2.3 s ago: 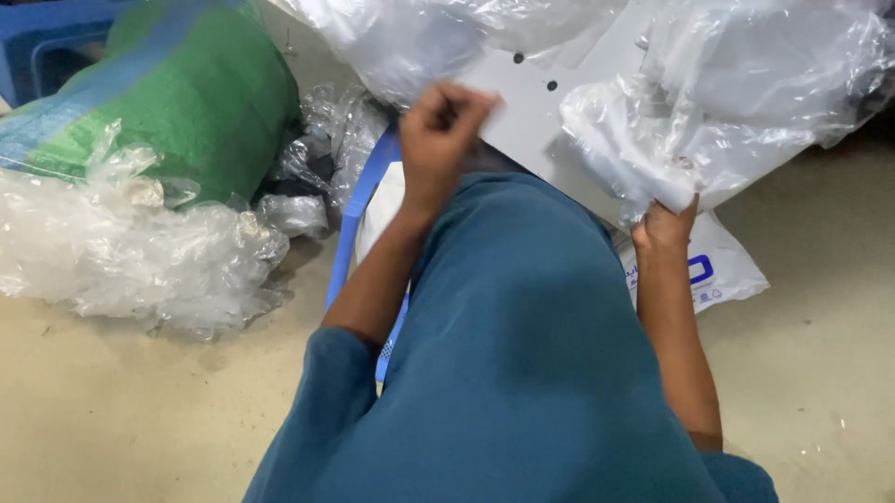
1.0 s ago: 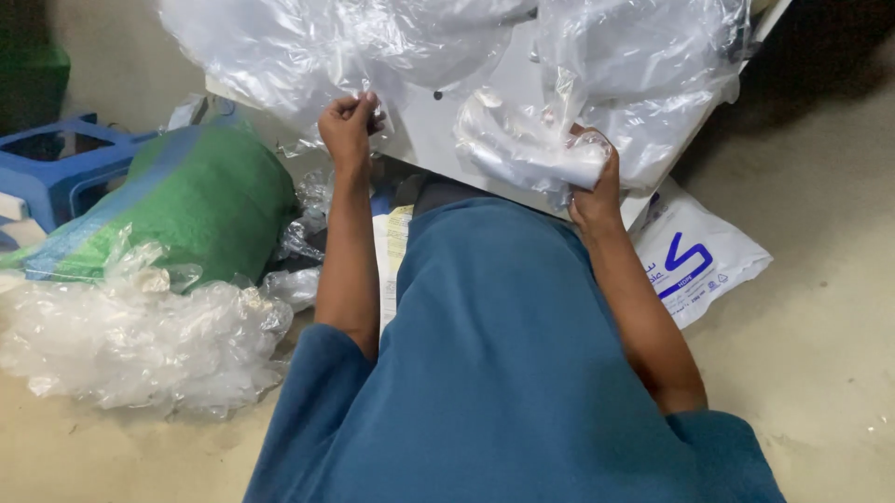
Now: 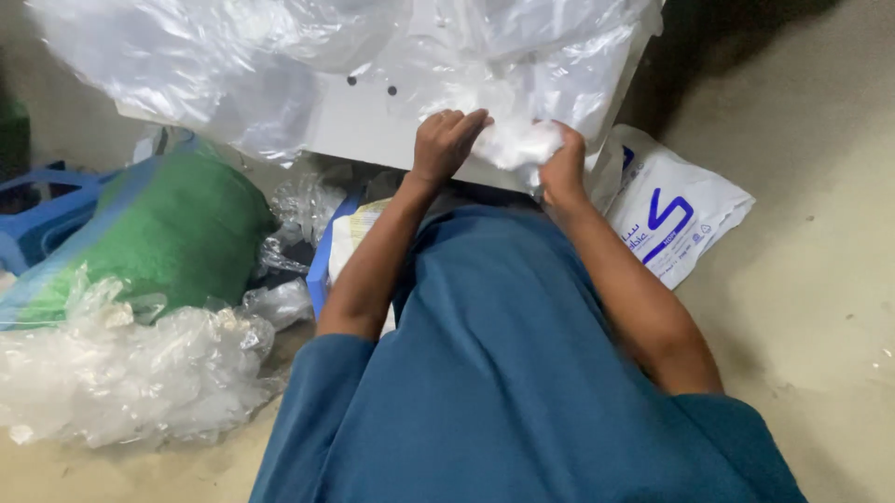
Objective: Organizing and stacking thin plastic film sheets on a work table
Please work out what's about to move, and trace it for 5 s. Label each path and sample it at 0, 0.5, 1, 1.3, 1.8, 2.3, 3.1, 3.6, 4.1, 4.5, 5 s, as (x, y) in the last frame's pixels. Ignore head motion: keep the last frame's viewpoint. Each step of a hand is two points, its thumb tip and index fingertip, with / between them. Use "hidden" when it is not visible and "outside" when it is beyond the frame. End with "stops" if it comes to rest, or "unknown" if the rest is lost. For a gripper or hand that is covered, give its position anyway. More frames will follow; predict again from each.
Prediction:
folded bundle of clear plastic sheets: (510, 140) (487, 120) outside outside outside stops
stack of clear plastic sheets: hidden hidden hidden outside outside outside outside (449, 182) (469, 182) (441, 148) (431, 175)
stack of clear plastic sheets: hidden hidden hidden hidden outside outside (346, 31) (340, 47) stops
left hand: (486, 117)/(490, 107) (508, 119)/(505, 112) (542, 34)/outside outside outside outside outside (391, 212)/(406, 191) (400, 219)/(421, 196) (390, 187)/(361, 213) (390, 191)/(375, 141)
right hand: (529, 128)/(530, 122) (506, 113)/(498, 113) outside (501, 108)/(497, 67) outside outside outside (514, 141)/(487, 90) (531, 124)/(512, 141) (469, 174)/(472, 140) (473, 133)/(439, 148)

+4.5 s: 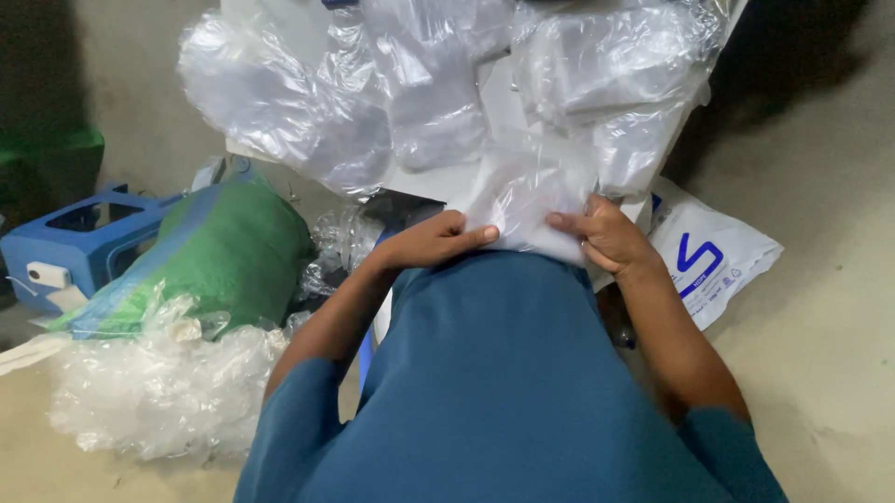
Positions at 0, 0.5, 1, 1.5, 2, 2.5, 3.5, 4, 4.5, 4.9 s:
stack of clear plastic sheets: (531, 200) (509, 221) (443, 135) (514, 131) (518, 130) (492, 133) (496, 132) (477, 128) (499, 121) (491, 162)
thin clear plastic bag: hidden hidden hidden (340, 146) (326, 130) (359, 104) (424, 85) (475, 114) (500, 121) (491, 162)
left hand: (498, 231)/(466, 252) (481, 234)/(469, 191) (441, 133)/(451, 139) (373, 151)/(366, 155) (356, 139)/(352, 150) (342, 121)/(340, 129) (426, 102)/(444, 133) (471, 135)/(470, 143) (534, 171)/(535, 164) (426, 67)/(346, 64)
right hand: (549, 222)/(548, 193) (552, 187)/(512, 198) (470, 160)/(479, 143) (502, 147)/(520, 122) (509, 147)/(526, 125) (485, 154)/(503, 141) (482, 152)/(499, 128) (478, 182)/(474, 166) (500, 170)/(501, 164) (549, 165)/(553, 144)

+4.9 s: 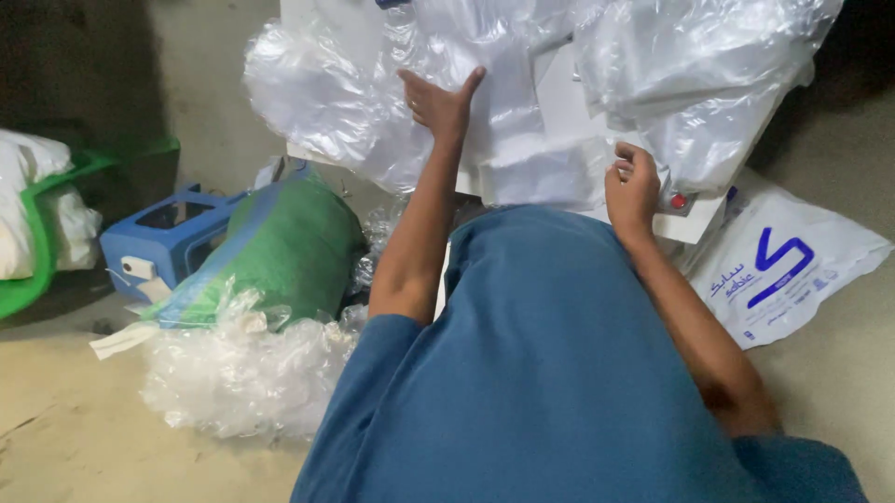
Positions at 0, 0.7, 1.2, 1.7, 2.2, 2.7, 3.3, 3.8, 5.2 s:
stack of clear plastic sheets: (543, 177) (543, 177) (554, 179) (561, 180) (541, 162) (535, 167) (564, 137) (575, 132) (553, 150)
stack of clear plastic sheets: (492, 91) (536, 214) (533, 129) (623, 110) (543, 156) (535, 162) (581, 123) (588, 121) (559, 135)
thin clear plastic bag: (543, 177) (543, 177) (554, 179) (562, 180) (541, 162) (534, 167) (557, 140) (565, 140) (553, 156)
left hand: (484, 68)/(403, 68) (520, 244)/(498, 162) (530, 129)/(506, 120) (521, 181)/(523, 171) (526, 174)/(526, 137) (518, 185)/(525, 147) (424, 143)/(413, 145) (421, 117)/(414, 123) (519, 139)/(516, 140)
right hand: (617, 166)/(621, 143) (575, 203)/(556, 206) (548, 156)/(562, 131) (619, 134)/(644, 129) (553, 167)/(569, 141) (513, 160)/(552, 153) (539, 201)/(555, 163) (542, 195)/(559, 161) (571, 169)/(580, 157)

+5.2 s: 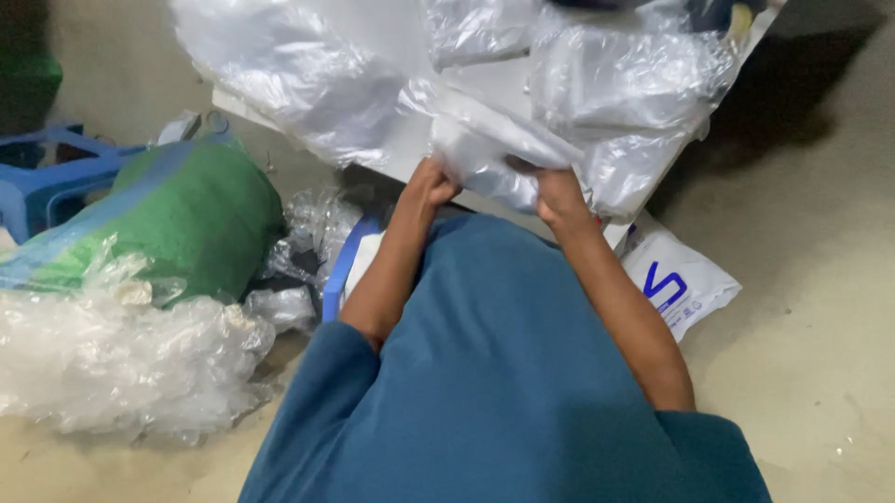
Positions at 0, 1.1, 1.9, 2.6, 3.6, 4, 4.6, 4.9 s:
stack of clear plastic sheets: (496, 147) (532, 143) (536, 197) (613, 57) (632, 81) stops
stack of clear plastic sheets: (503, 133) (532, 136) (536, 191) (613, 57) (632, 81) stops
wrapped bundle of plastic sheets: (626, 170) (626, 170) (626, 170) (626, 170) (662, 224) (657, 181) (598, 146) (643, 148)
flat packet of plastic sheets: hidden hidden hidden hidden (598, 157) (532, 159) (523, 166) (535, 151)
thin clear plastic bag: (496, 151) (536, 144) (535, 194) hidden hidden hidden hidden hidden
clear plastic packet: (480, 31) (480, 31) (483, 52) (459, 48) stops
left hand: (466, 129)/(462, 130) (572, 156)/(568, 155) (462, 90)/(439, 76) outside (609, 154)/(581, 155) (521, 150)/(497, 131) (519, 154)/(526, 106) (510, 153)/(514, 147)
right hand: (513, 165)/(522, 154) (564, 150)/(554, 150) (594, 206)/(585, 188) (613, 32)/(611, 27) (674, 225)/(689, 212) (663, 192)/(677, 189) (592, 171)/(605, 161) (634, 168)/(656, 157)

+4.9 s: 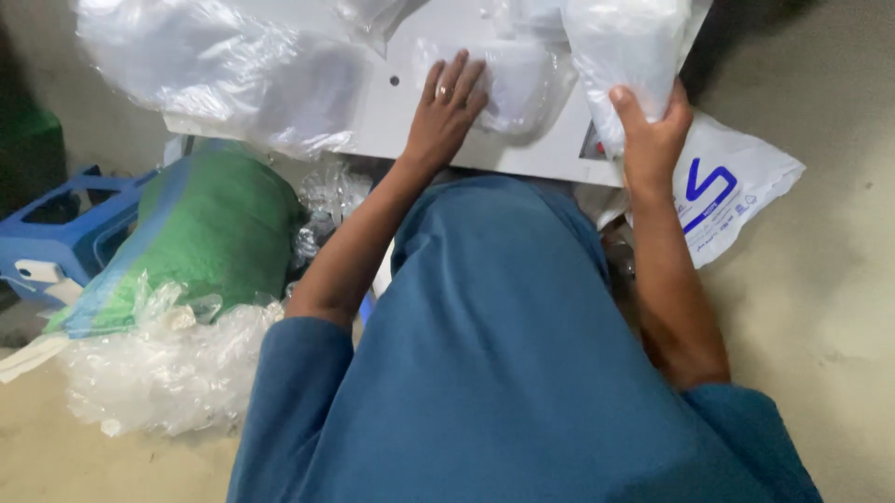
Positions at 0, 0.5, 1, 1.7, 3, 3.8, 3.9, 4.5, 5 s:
wrapped bundle of plastic sheets: (626, 56) (473, 106) (454, 122) (523, 95) (559, 98) stops
flat packet of plastic sheets: (506, 87) (527, 86) (527, 86) (533, 108) (559, 103) stops
stack of clear plastic sheets: hidden hidden hidden hidden outside outside (492, 61) (467, 152) (440, 50)
stack of clear plastic sheets: hidden hidden hidden hidden hidden (432, 41) (408, 41) (397, 80) (397, 80)
left hand: (472, 102)/(476, 94) (469, 94)/(459, 83) (414, 254)/(419, 230) (505, 48)/(495, 57) unknown
right hand: (612, 91)/(640, 69) (475, 135)/(487, 89) (462, 144)/(467, 110) (531, 110)/(550, 75) outside (602, 46)/outside (549, 147)/(573, 120) (514, 131)/(497, 137) (452, 91)/(460, 65)

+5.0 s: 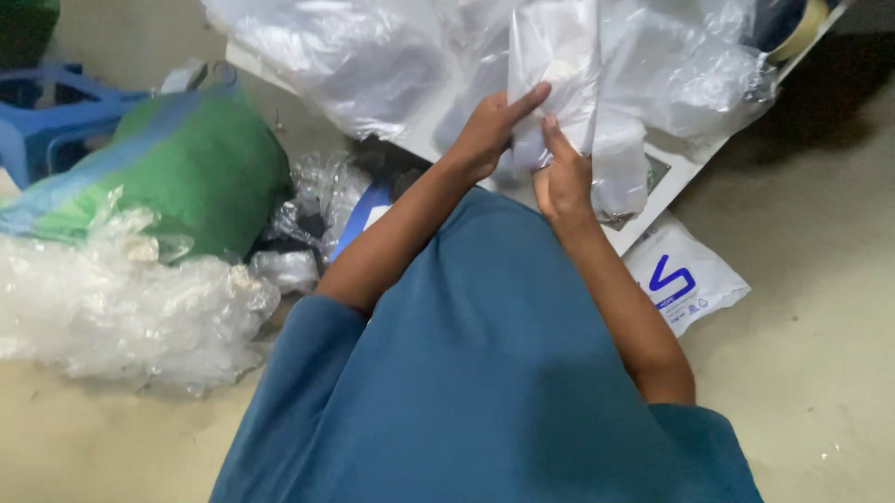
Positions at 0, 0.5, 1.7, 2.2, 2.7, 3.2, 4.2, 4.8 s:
stack of clear plastic sheets: (554, 81) (562, 115) (553, 112) (552, 114) (523, 117) (507, 115) (489, 141) hidden
stack of clear plastic sheets: (478, 91) (478, 91) (478, 91) (478, 91) hidden hidden (518, 50) (536, 189)
left hand: (543, 91)/(528, 114) (429, 86)/(417, 87) (438, 49)/(435, 54) (493, 57)/(495, 78) (519, 80)/(523, 76) (537, 66)/(544, 53) (484, 42)/(465, 35) (487, 171)/(499, 136)
right hand: (548, 119)/(557, 100) (545, 130)/(561, 107) (532, 131)/(546, 110) (527, 122)/(554, 108) (543, 126)/(531, 102) (539, 151)/(533, 126) (542, 89)/(560, 113) (561, 180)/(555, 168)

